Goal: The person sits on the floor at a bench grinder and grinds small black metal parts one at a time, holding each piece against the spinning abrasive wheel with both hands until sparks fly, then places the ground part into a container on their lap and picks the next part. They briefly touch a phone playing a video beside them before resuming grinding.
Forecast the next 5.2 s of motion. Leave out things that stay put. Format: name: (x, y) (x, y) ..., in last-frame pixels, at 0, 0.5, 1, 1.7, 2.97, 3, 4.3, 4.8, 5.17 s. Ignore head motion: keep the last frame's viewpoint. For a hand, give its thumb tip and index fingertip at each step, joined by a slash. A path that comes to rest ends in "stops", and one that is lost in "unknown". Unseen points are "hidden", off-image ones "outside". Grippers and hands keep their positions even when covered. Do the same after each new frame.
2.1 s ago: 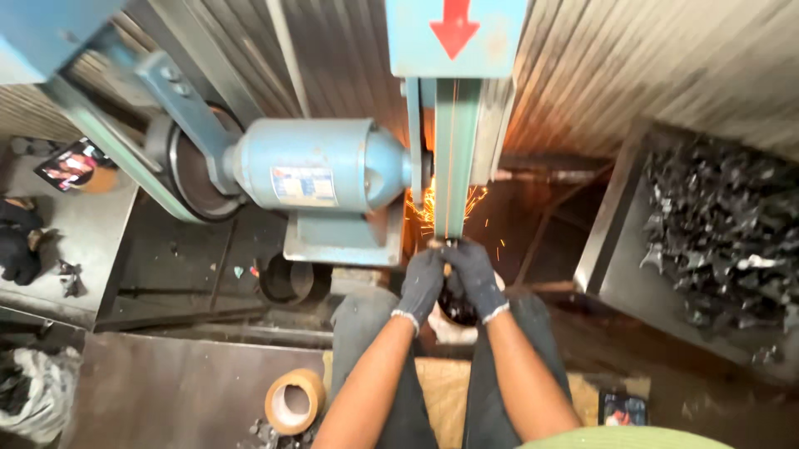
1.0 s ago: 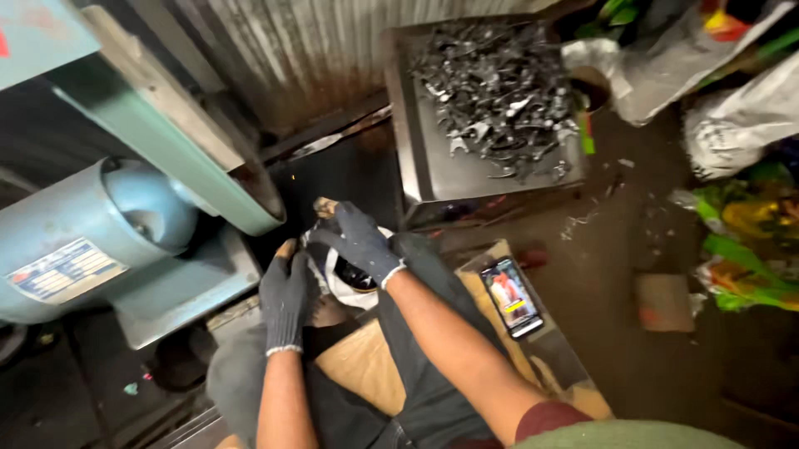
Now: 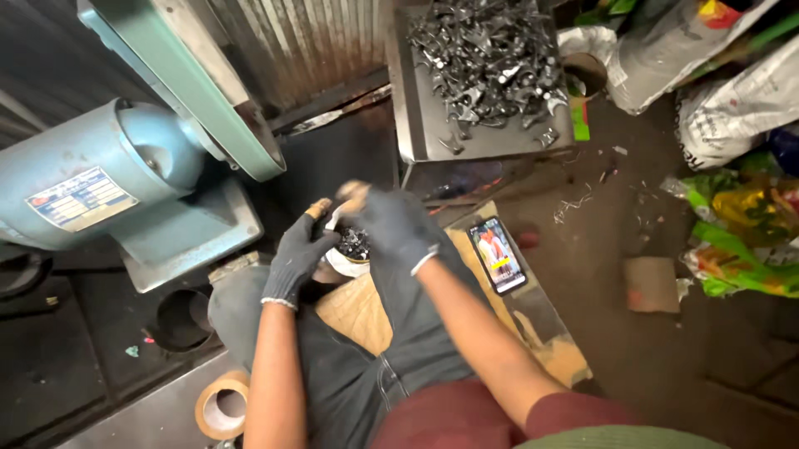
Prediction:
small black forked metal part: (340, 210) (325, 229) (293, 216) (328, 188) (289, 195) (291, 196) (296, 191) (312, 179) (310, 199)
left hand: (337, 235)/(326, 211) (325, 230)/(311, 205) (295, 221)/(290, 213) (314, 194)/(313, 186) (283, 201)/(292, 202) (285, 202)/(293, 204) (290, 200)/(292, 211) (313, 183)/(315, 195) (303, 198)/(307, 199)
right hand: (359, 213)/(363, 199) (336, 227)/(332, 230) (307, 208)/(298, 207) (336, 192)/(332, 191) (295, 197)/(297, 198) (297, 198)/(298, 197) (305, 192)/(304, 193) (317, 172)/(317, 175) (314, 214)/(305, 181)

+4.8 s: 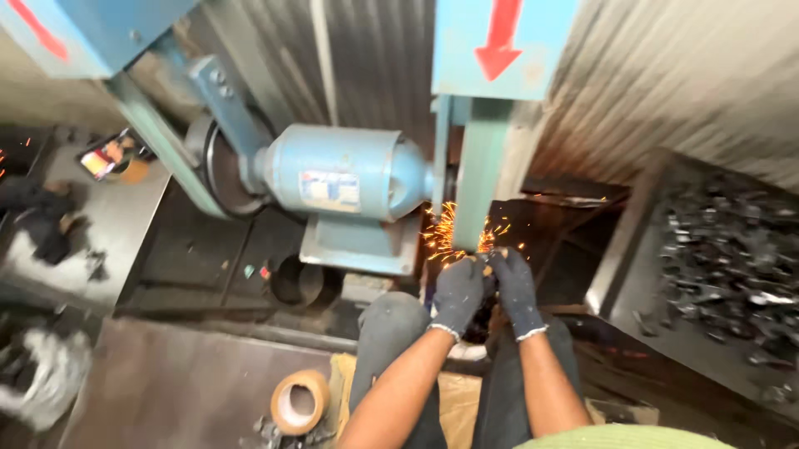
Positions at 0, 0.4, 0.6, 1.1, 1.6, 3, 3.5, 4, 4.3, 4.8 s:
small black forked metal part: (484, 256) (475, 275) (474, 283) (460, 260) (469, 274) (471, 272) (481, 250) hidden hidden hidden
left hand: (483, 260)/(476, 269) (472, 273)/(471, 273) (476, 288)/(472, 285) (450, 265)/(453, 270) (459, 280)/(458, 276) (459, 277)/(460, 272) (476, 271)/(481, 268) (465, 293)/(461, 279) (497, 320)/(486, 307) (477, 330)/(468, 312)
right hand: (494, 254)/(490, 255) (469, 290)/(480, 257) (472, 295)/(468, 273) (458, 271)/(448, 262) (465, 291)/(461, 267) (466, 284)/(464, 266) (484, 243)/(489, 233) (642, 303)/(659, 304) (706, 352)/(728, 359) (688, 331)/(700, 327)

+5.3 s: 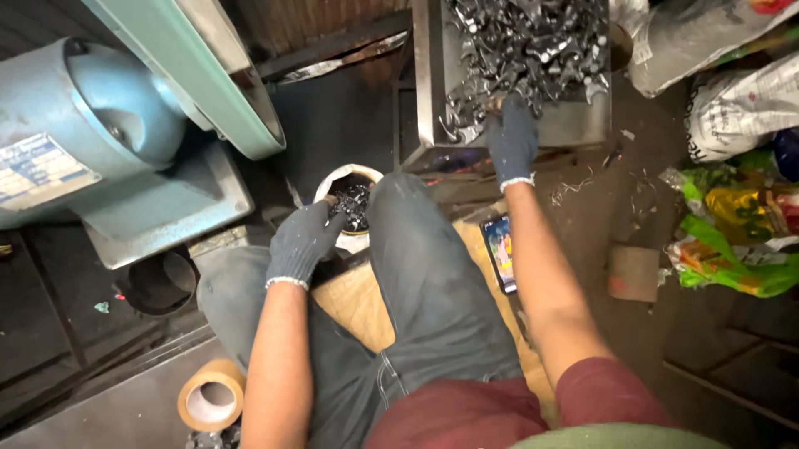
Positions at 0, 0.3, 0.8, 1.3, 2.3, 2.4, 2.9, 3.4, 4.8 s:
small black forked metal part: (497, 106) (405, 145) (345, 209) (343, 223) (362, 229) (361, 224) (362, 224) (362, 224) (306, 176)
left hand: (345, 216)/(331, 206) (336, 207)/(341, 200) (337, 220)/(333, 195) (343, 229)/(338, 197) (359, 232)/(353, 204) (360, 234)/(356, 202) (357, 234)/(355, 201) (362, 230)/(352, 204) (300, 185)/(298, 190)
right hand: (489, 112)/(505, 97) (414, 157)/(416, 150) (353, 217)/(354, 197) (448, 195)/(453, 174) (513, 248)/(510, 238) (521, 232)/(524, 229) (526, 235)/(516, 233) (522, 248)/(512, 227) (322, 188)/(312, 177)

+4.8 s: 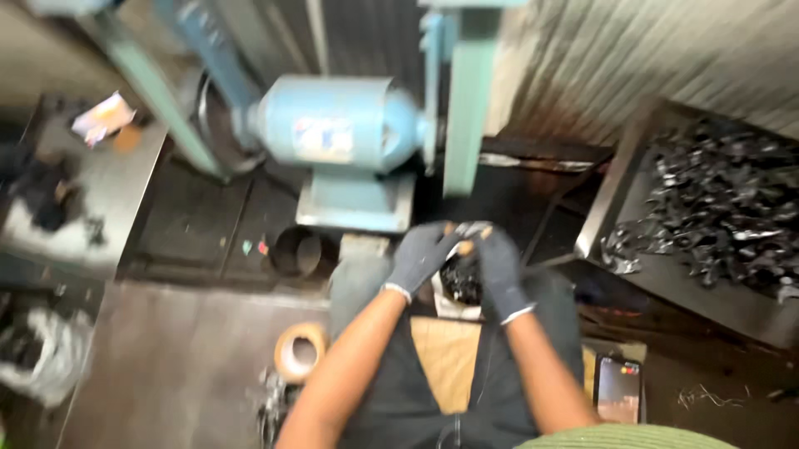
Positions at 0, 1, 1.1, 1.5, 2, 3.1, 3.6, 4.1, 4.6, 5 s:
small black forked metal part: (466, 232) (452, 218) (455, 218) (479, 231) (452, 218) (447, 218) (465, 223) (464, 218) (459, 246) (450, 230)
left hand: (459, 235)/(452, 239) (445, 220)/(441, 225) (447, 217)/(444, 225) (471, 232)/(465, 228) (447, 219)/(452, 223) (442, 224)/(436, 231) (458, 228)/(449, 240) (455, 221)/(455, 220) (453, 250)/(459, 254) (442, 234)/(448, 244)
right hand: (473, 247)/(469, 235) (458, 224)/(452, 221) (464, 219)/(459, 217) (489, 236)/(488, 226) (463, 226)/(461, 227) (458, 226)/(456, 234) (474, 218)/(469, 220) (476, 226)/(473, 217) (456, 260)/(453, 235) (445, 236)/(438, 225)

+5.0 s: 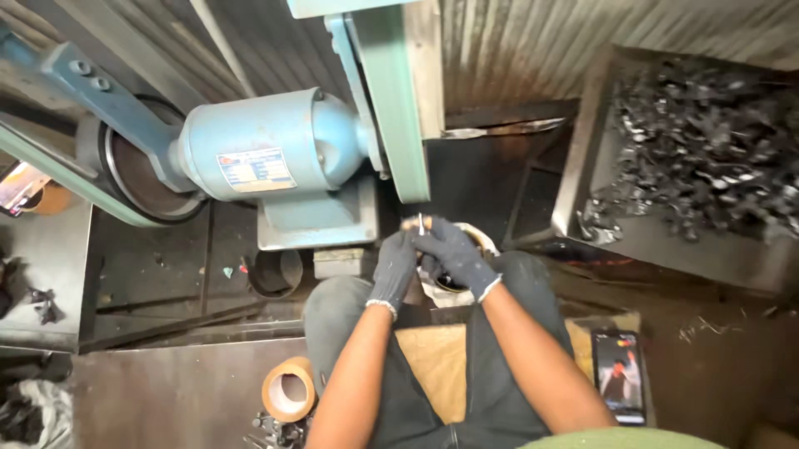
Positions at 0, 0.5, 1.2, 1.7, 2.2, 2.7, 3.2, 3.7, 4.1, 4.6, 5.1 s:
small black forked metal part: (421, 226) (433, 227) (432, 236) (421, 214) (438, 222) (441, 202) (451, 230) (452, 239) (434, 212) (441, 212) (440, 202)
left hand: (415, 231)/(423, 239) (424, 234)/(425, 235) (423, 233)/(427, 243) (415, 223)/(421, 224) (436, 227)/(438, 238) (426, 213)/(439, 211) (445, 234)/(444, 215) (443, 245)/(441, 225) (434, 217)/(424, 227) (439, 216)/(427, 236) (434, 212)/(429, 219)
right hand: (416, 236)/(408, 224) (433, 248)/(423, 222) (428, 253)/(419, 222) (416, 219)/(409, 209) (444, 223)/(455, 198) (452, 194)/(451, 180) (451, 241)/(448, 228) (458, 245)/(462, 233) (441, 219)/(438, 224) (448, 218)/(444, 216) (450, 210)/(449, 202)

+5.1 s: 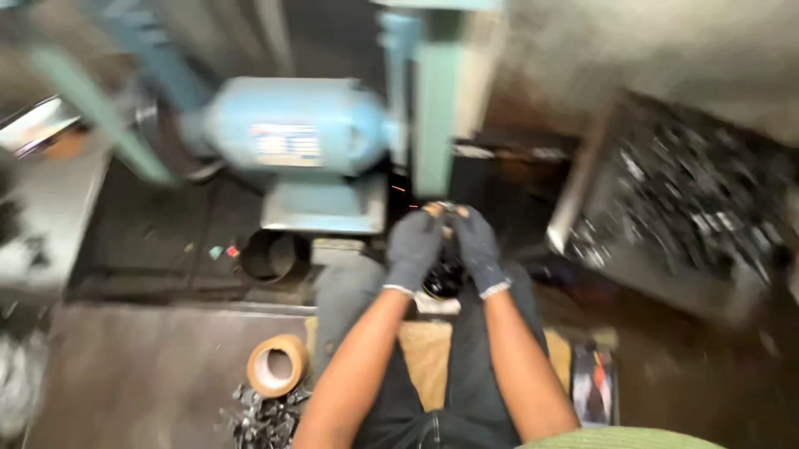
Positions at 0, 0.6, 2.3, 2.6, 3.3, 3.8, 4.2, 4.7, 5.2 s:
small black forked metal part: hidden hidden hidden hidden (425, 218) (426, 222) (461, 213) (432, 222) (439, 224)
left hand: (441, 216)/(434, 222) (478, 272)/(479, 264) unknown
right hand: (454, 218)/(454, 211) (554, 235)/(588, 231) unknown

